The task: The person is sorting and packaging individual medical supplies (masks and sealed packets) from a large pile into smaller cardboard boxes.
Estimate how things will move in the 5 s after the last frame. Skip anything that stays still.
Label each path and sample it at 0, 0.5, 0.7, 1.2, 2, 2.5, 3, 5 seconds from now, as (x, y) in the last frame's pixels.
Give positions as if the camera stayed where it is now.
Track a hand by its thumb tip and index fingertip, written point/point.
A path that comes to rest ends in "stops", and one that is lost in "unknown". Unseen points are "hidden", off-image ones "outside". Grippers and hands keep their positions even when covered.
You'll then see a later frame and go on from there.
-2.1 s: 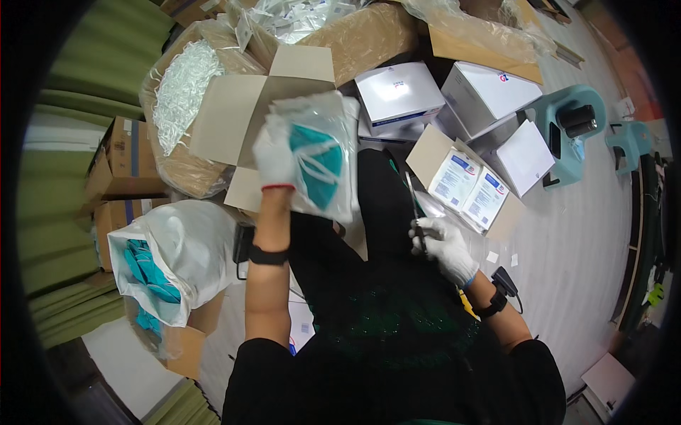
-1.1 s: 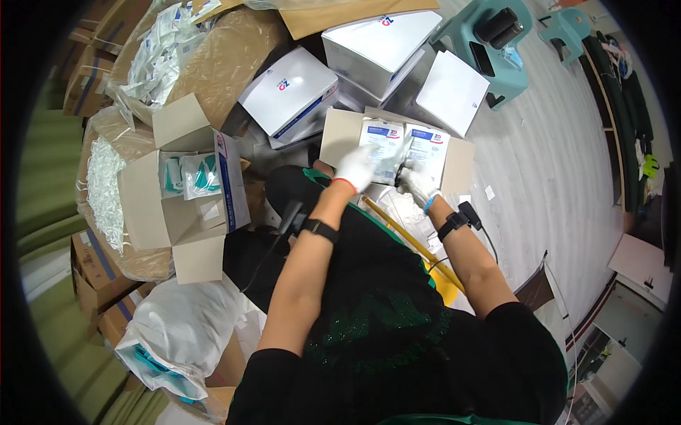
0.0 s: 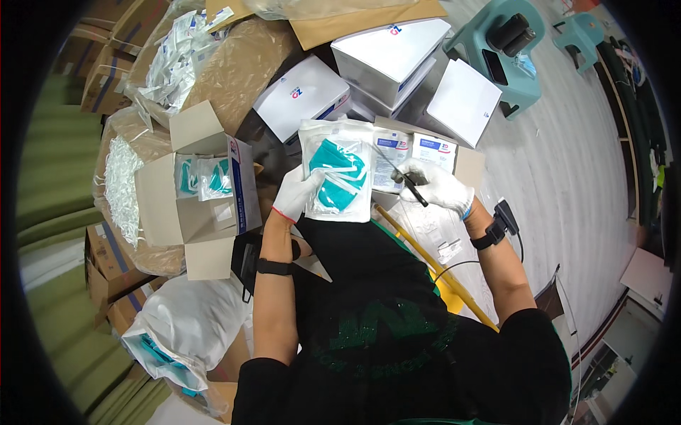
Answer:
black-handled scissors: (399, 174) (361, 198) (357, 203) (455, 183) (453, 194) (396, 177) (349, 187) (270, 222)
stack of teal mask packets: (337, 172) (298, 201) (258, 196) (205, 188) stops
stack of teal mask packets: (434, 152) (434, 152) (434, 152) (434, 152) (443, 159) (345, 147) (288, 159) (226, 186)
left hand: (323, 171)/(326, 166) (279, 191)/(289, 180) (236, 196)/(249, 185) (218, 159)/(211, 156) (439, 184)/(435, 173) (361, 161)/(362, 142) (307, 174)/(307, 160) (243, 206)/(219, 191)
right hand: (402, 195)/(396, 178) (365, 220)/(362, 203) (359, 230)/(359, 208) (442, 182)/(455, 181) (451, 191)/(452, 189) (379, 187)/(386, 180) (339, 205)/(350, 188) (275, 256)/(269, 238)

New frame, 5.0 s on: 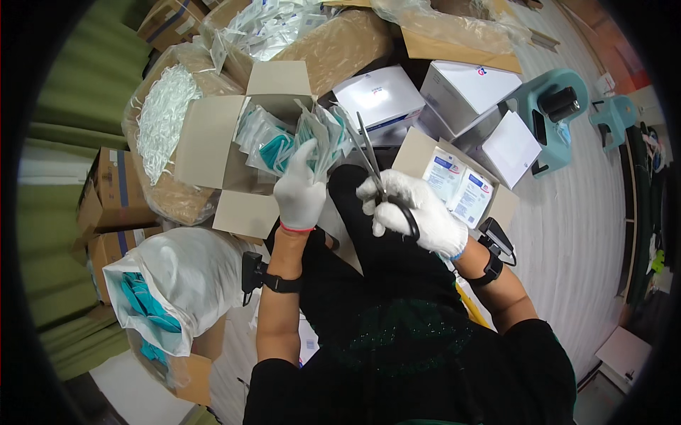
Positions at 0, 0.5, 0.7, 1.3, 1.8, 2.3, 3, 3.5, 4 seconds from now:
black-handled scissors: (379, 181) (384, 186) (383, 183) (375, 178) (382, 182) (376, 206) (372, 180) (381, 157) (371, 159)
stack of teal mask packets: (322, 138) (323, 139) (325, 139) (336, 142) (325, 151) (306, 141) (336, 151) (354, 209) (335, 228)
left hand: (324, 166)/(311, 141) (318, 163)/(284, 139) (316, 168)/(294, 145) (325, 180)/(325, 159) (334, 179)/(344, 163) (305, 177)/(305, 158) (339, 185)/(333, 173) (346, 204)/(339, 191) (318, 226)/(314, 212)
right hand: (376, 213)/(366, 198) (382, 208)/(368, 201) (377, 206)/(368, 198) (368, 221)/(389, 187) (374, 210)/(388, 184) (370, 241)/(373, 214) (369, 193)/(358, 191) (376, 169)/(373, 173) (368, 165)/(368, 180)

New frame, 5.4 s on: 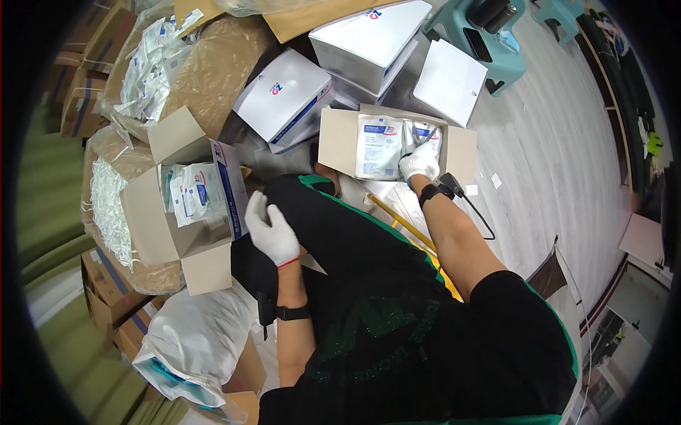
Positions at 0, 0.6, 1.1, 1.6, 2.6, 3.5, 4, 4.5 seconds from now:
black-handled scissors: (413, 152) (438, 195) (365, 227) (350, 253) (408, 184) (401, 147) (399, 147) (402, 171)
open white and blue cardboard box: (194, 202) (194, 202) (194, 202) (194, 202) (194, 202) (219, 171) (187, 206) (185, 207)
stack of teal mask packets: (425, 141) (388, 182) (296, 247) (289, 276) (216, 179) (196, 189) (186, 195) (191, 213)
stack of teal mask packets: (380, 147) (380, 147) (380, 147) (380, 147) (380, 147) (374, 148) (375, 145) (348, 176)
left hand: (271, 207)/(257, 194) (368, 174)/(356, 145) (263, 208)/(269, 189) (273, 231)/(280, 220) (201, 208)/(176, 215) (259, 216)/(254, 214) (216, 254)/(213, 254) (226, 248)/(195, 240)
right hand: (410, 157)/(426, 149) (426, 172)/(427, 173) (372, 276)/(360, 214) (360, 283)/(356, 255) (393, 189)/(402, 189) (392, 152)/(398, 151) (393, 154)/(397, 153) (380, 183)/(385, 171)

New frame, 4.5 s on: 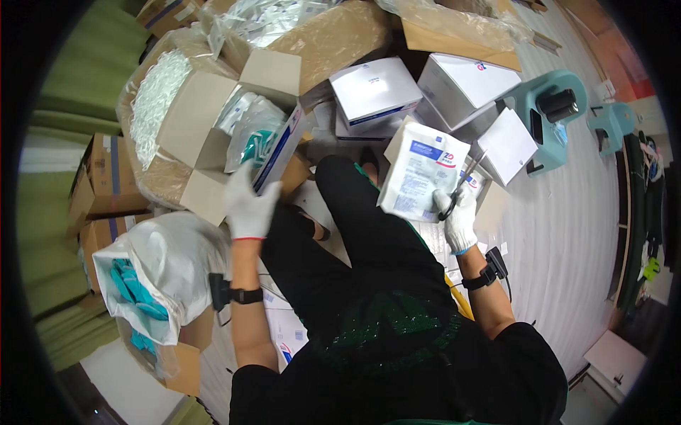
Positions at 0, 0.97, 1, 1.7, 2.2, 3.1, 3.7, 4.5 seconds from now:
black-handled scissors: (458, 191) (349, 171) (342, 173) (386, 143) (342, 190) (366, 209) (352, 238) (456, 188)
stack of teal mask packets: (425, 172) (292, 242) (294, 244) (301, 182) (287, 182) (239, 151) (236, 160) (236, 160)
left hand: (276, 185)/(249, 160) (308, 199)/(334, 216) (316, 202)/(348, 219) (283, 190)/(274, 169) (267, 189)/(262, 171) (242, 180)/(248, 164) (341, 205)/(352, 209) (361, 199)/(370, 198)
right hand: (437, 194)/(443, 187) (336, 200)/(331, 175) (331, 202)/(325, 179) (367, 168)/(367, 156) (341, 227)/(342, 208) (360, 244)/(358, 219) (352, 271)/(349, 254) (445, 195)/(468, 199)

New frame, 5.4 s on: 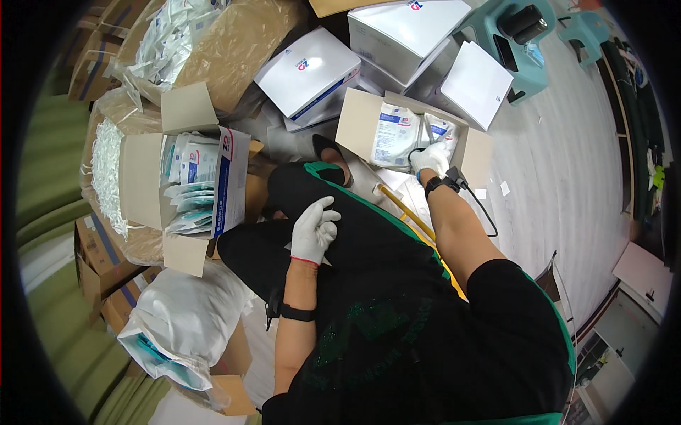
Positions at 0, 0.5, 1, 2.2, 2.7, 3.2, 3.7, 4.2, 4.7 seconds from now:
black-handled scissors: (428, 146) (455, 162) (398, 176) (337, 233) (372, 219) (390, 186) (415, 146) (434, 145) (400, 168)
stack of teal mask packets: (438, 138) (438, 151) (313, 199) (286, 244) (154, 201) (191, 170) stops
stack of teal mask packets: (395, 136) (395, 136) (395, 136) (395, 136) (395, 136) (395, 136) (395, 136) (408, 135) (337, 168)
left hand: (317, 204)/(329, 199) (326, 200)/(335, 196) (293, 185)/(295, 173) (250, 216)/(263, 202) (133, 219)/(142, 224) (241, 185)/(232, 178) (299, 221)/(300, 217) (310, 204)/(305, 194) (332, 197)/(327, 162)
right hand: (421, 153)/(442, 148) (440, 162)/(448, 156) (381, 202)/(375, 174) (366, 283)/(356, 243) (381, 258)/(385, 222) (387, 204)/(398, 197) (405, 148)/(407, 145) (418, 149)/(419, 148) (382, 185)/(385, 177)

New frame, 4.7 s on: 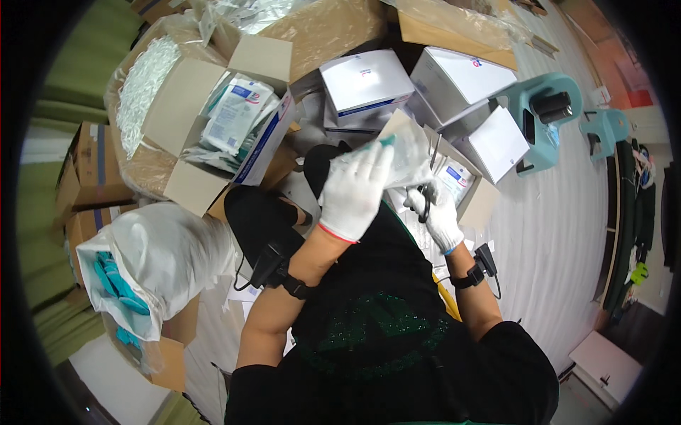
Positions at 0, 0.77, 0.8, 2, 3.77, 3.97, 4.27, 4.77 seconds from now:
black-handled scissors: (429, 183) (384, 164) (381, 164) (377, 216) (443, 195) (428, 202) (411, 196) (353, 196)
stack of teal mask packets: (385, 159) (343, 144) (345, 144) (258, 121) (235, 114) stops
stack of teal mask packets: (454, 178) (454, 178) (454, 178) (454, 178) (430, 161) (407, 171) (324, 144) (295, 146)
left hand: (375, 181)/(389, 146) (332, 171)/(327, 144) (332, 172)/(327, 143) (246, 130)/(236, 126) (377, 199)/(349, 146) (390, 196)/(388, 160) (325, 161)/(334, 138) (315, 165)/(317, 158)
right hand: (411, 192)/(413, 187) (361, 181)/(369, 165) (357, 180)/(366, 163) (370, 250)/(370, 224) (434, 182)/(443, 177) (418, 184)/(423, 174) (392, 214)/(398, 195) (338, 212)/(344, 207)

